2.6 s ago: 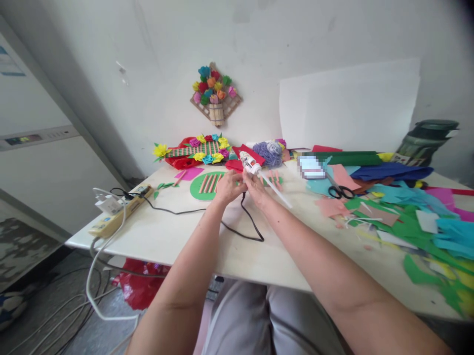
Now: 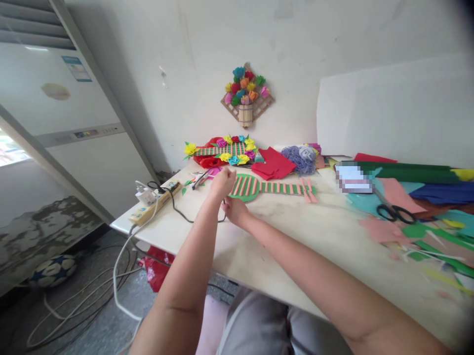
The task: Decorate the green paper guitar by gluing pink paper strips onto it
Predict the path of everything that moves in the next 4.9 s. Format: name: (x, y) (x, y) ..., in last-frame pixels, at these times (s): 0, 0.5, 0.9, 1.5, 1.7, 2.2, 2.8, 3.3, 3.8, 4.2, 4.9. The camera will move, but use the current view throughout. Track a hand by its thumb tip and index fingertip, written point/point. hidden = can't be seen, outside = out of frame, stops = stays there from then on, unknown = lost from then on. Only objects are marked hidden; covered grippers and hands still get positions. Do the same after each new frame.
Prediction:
right hand: (223, 205)/(220, 204) (227, 207)/(223, 205) (251, 200)/(247, 193) (273, 196)/(268, 194) (271, 198)/(266, 203) (269, 200)/(264, 199) (271, 199)/(271, 204) (288, 190)/(283, 189) (279, 195)/(278, 194) (279, 196)/(277, 200) (285, 192)/(283, 197)

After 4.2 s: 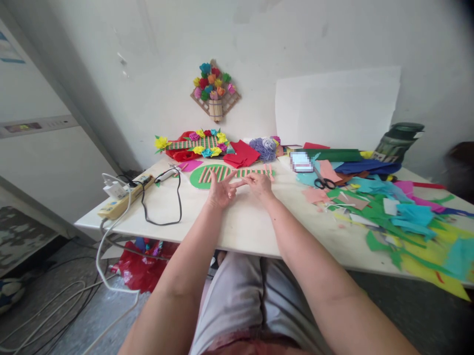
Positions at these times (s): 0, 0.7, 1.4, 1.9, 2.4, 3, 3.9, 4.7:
green paper guitar with pink strips: (221, 175) (221, 175) (221, 175) (222, 175) (222, 173) (221, 162) (247, 159) (250, 157)
left hand: (213, 170)/(239, 171) (223, 170)/(249, 179) (203, 172)/(207, 178) (191, 172)/(199, 179) (200, 173)/(197, 176) (201, 177)/(198, 178) (220, 175)/(218, 177) (226, 177)/(222, 178)

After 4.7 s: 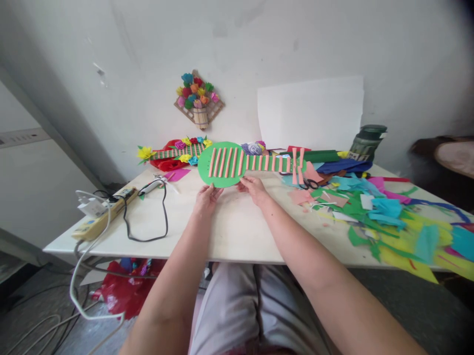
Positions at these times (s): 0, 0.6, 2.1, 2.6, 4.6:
green paper guitar with pink strips: (236, 164) (236, 169) (233, 182) (230, 183) (229, 176)
left hand: (213, 185)/(210, 187) (200, 179)/(207, 179) (199, 179)/(206, 184) stops
right hand: (238, 178)/(239, 181) (246, 179)/(246, 180) (241, 173)/(238, 173) (234, 175)/(230, 174) (203, 194)/(206, 202)

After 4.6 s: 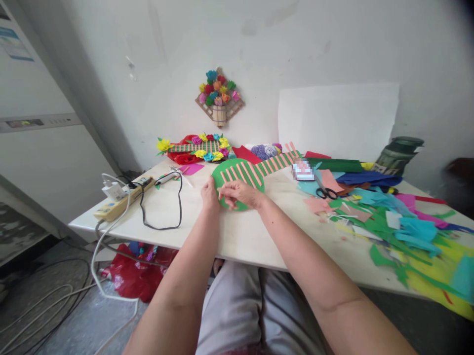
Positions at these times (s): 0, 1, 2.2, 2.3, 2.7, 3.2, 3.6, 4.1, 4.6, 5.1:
green paper guitar with pink strips: (245, 175) (239, 183) (247, 181) (247, 181) (252, 184) (249, 180) (246, 176) (244, 174) stops
right hand: (220, 190)/(222, 199) (235, 175)/(236, 177) (247, 161)/(243, 155) (246, 160)/(242, 154) (244, 158)/(246, 160) (265, 137)/(261, 147) (265, 153)/(268, 160) (264, 169)/(262, 169) (253, 179)/(246, 176) (254, 172)/(254, 172)

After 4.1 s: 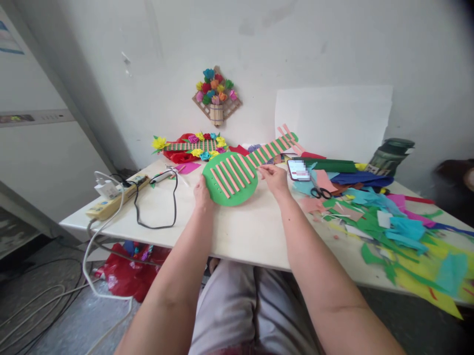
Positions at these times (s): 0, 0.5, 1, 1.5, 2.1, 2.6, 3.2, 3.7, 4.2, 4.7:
right hand: (259, 168)/(258, 169) (248, 178)/(241, 175) (249, 172)/(249, 172) (250, 171)/(247, 170) (239, 182)/(235, 185) (240, 175)/(238, 176) (242, 182)/(240, 179) (244, 187)/(238, 180) (247, 185)/(245, 188) (259, 173)/(258, 172)

